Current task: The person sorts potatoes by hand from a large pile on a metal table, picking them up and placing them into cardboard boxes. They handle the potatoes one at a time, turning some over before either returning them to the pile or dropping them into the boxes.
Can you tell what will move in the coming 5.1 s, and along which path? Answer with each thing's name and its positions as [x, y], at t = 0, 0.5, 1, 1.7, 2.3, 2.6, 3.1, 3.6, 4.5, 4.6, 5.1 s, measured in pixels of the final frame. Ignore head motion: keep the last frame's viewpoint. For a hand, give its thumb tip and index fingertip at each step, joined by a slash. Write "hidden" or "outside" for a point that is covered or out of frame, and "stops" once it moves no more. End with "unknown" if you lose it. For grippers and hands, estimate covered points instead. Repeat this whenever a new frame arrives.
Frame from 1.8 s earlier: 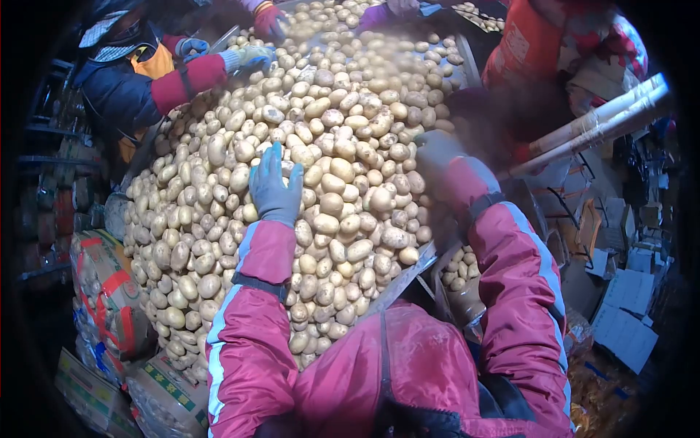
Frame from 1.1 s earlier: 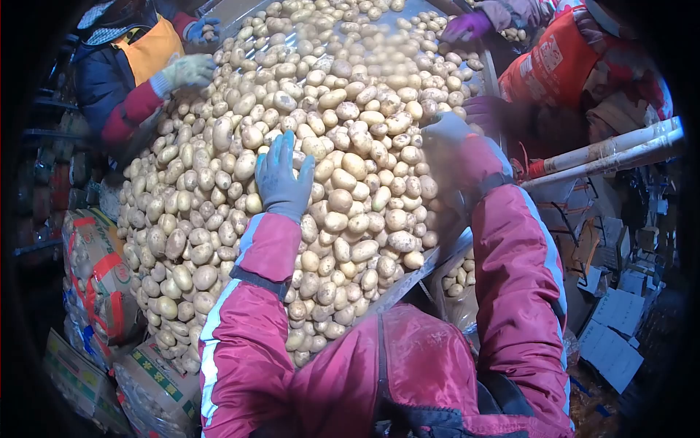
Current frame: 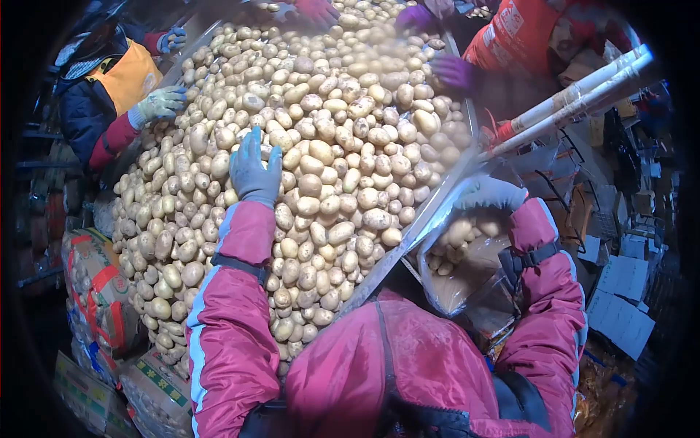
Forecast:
pale oval potato: hidden hidden [376, 138] [401, 151] hidden hidden hidden hidden hidden hidden hidden
left hand: [279, 150]/[258, 126] [277, 151]/[255, 129] [275, 149]/[255, 128] [277, 149]/[256, 127] [269, 254]/[246, 233] [269, 313]/[244, 300] [274, 317]/[250, 301] [277, 329]/[257, 311] [260, 299]/[241, 281] [262, 293]/[242, 275] [262, 279]/[242, 263]
right hand: [457, 198]/[451, 198] [385, 139]/[377, 130] [385, 153]/[383, 141] [398, 129]/[383, 142] [456, 238]/[449, 240] [426, 235]/[418, 229] [358, 219]/[364, 204] [315, 270]/[310, 260] [280, 221]/[279, 207] [305, 186]/[306, 171] [309, 169]/[315, 161]

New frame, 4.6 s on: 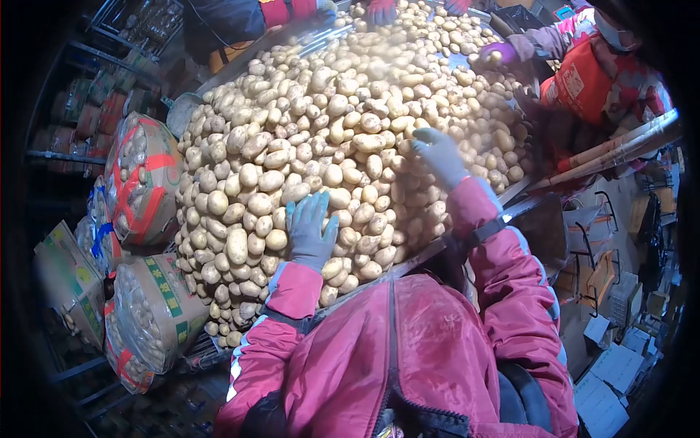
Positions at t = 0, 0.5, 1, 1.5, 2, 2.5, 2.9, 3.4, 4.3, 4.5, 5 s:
round yellow potato: hidden hidden hidden hidden hidden [396, 121] [432, 116] hidden hidden hidden hidden
left hand: [337, 218]/[327, 193] [340, 207]/[330, 185] [340, 208]/[330, 185] [339, 206]/[331, 186] [335, 201]/[328, 182] stops
right hand: [411, 143]/[412, 134] [413, 135]/[415, 134] [471, 179]/[464, 166] [401, 134]/[400, 114] [419, 110]/[414, 98] [405, 126]/[402, 111] [436, 105]/[426, 103] [374, 107]/[379, 103] [490, 186]/[482, 181] [482, 174]/[478, 172] [396, 154]/[382, 137]

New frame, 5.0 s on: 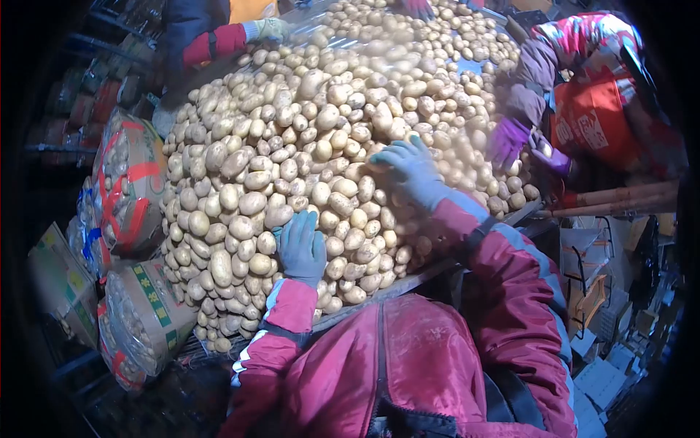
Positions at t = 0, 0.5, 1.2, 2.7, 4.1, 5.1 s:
pale oval potato: hidden [412, 118] [439, 167] hidden hidden hidden
left hand: [318, 233]/[314, 214] [315, 233]/[312, 214] [360, 176]/[365, 161] [374, 254]/[381, 228] [368, 172]/[363, 165] [334, 85]/[327, 66]
right hand: [389, 179]/[375, 160] [421, 140]/[420, 124] [451, 157]/[437, 153] [481, 302]/[478, 272] [409, 166]/[416, 142] [447, 200]/[434, 202]

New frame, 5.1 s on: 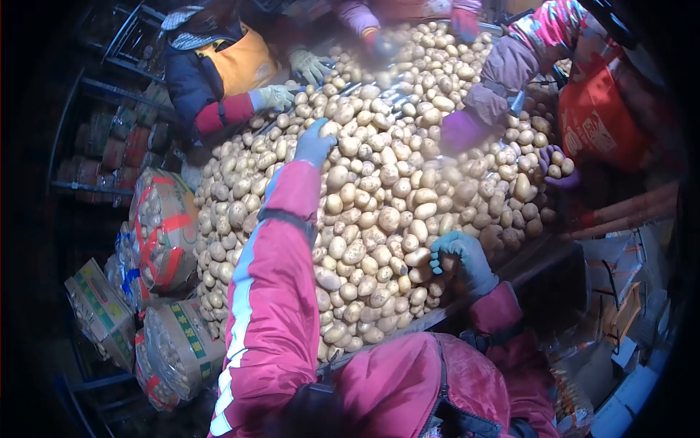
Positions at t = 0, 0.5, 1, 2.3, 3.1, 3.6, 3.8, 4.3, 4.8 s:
large tan potato: [328, 130] [441, 240] [500, 311] [585, 391] [555, 388] hidden hidden hidden hidden
left hand: [335, 139]/[328, 120] [435, 268]/[440, 230] [403, 267]/[407, 241] [372, 258]/[370, 237] [374, 259]/[373, 239] [377, 262]/[372, 245] [371, 274]/[361, 244] [367, 285]/[351, 260] [436, 193]/[424, 171]
right hand: [449, 243]/[437, 246] [427, 235]/[415, 233] [507, 299]/[494, 318] [597, 396]/[595, 381] [570, 391]/[564, 376] [558, 355]/[558, 341] [440, 334]/[436, 320] [374, 302]/[365, 290] [438, 209]/[431, 197]

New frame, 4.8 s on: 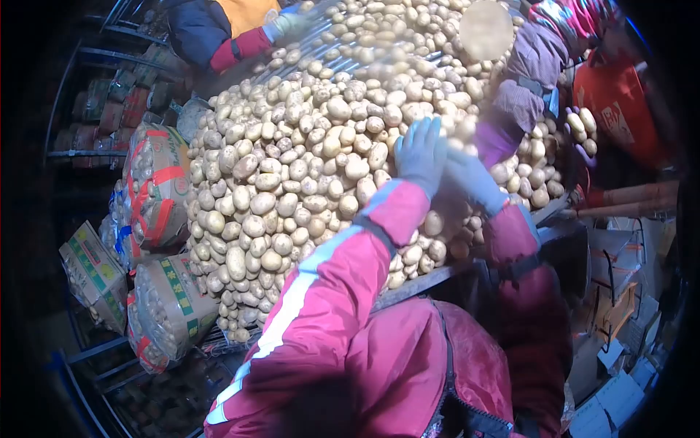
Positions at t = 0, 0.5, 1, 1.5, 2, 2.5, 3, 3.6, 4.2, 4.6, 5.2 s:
smooth oval potato: hidden hidden hidden hidden hidden hidden [382, 98] [458, 153] [542, 321] hidden hidden
left hand: [442, 143]/[431, 119] [368, 129]/[342, 108] [381, 90]/[375, 77] [407, 190]/[397, 157] [333, 190]/[320, 161] [338, 180]/[329, 158] [338, 180]/[329, 158] [342, 183]/[331, 164] stops
right hand: [443, 160]/[436, 148] [377, 222]/[363, 209] [415, 105]/[411, 92] [419, 152]/[415, 132] [432, 155]/[428, 141] [398, 114]/[396, 105] [397, 119]/[394, 106] [469, 160]/[451, 143] [560, 318]/[548, 311] [585, 320]/[581, 311] [446, 169]/[446, 143]

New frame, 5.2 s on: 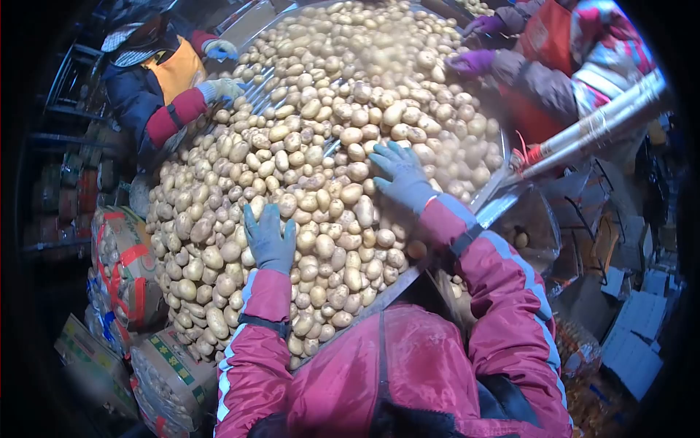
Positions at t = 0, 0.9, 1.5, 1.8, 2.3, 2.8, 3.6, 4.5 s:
small tan oval potato: hidden hidden [402, 187] [400, 185] [389, 207] [497, 283] hidden hidden
tan oval potato: hidden hidden hidden hidden hidden hidden [457, 155] [444, 244]
left hand: [291, 224]/[274, 206] [291, 197]/[279, 176] [294, 137]/[284, 121] [260, 146]/[249, 135] [305, 188]/[332, 182] [463, 259]/[466, 243] [376, 176]/[366, 151] [316, 185]/[313, 164]
right hand: [380, 180]/[373, 156] [363, 146]/[362, 140] [400, 168]/[388, 170] [398, 165]/[388, 168] [390, 188]/[381, 189] [511, 264]/[514, 250] [456, 155]/[446, 148] [447, 227]/[427, 225]

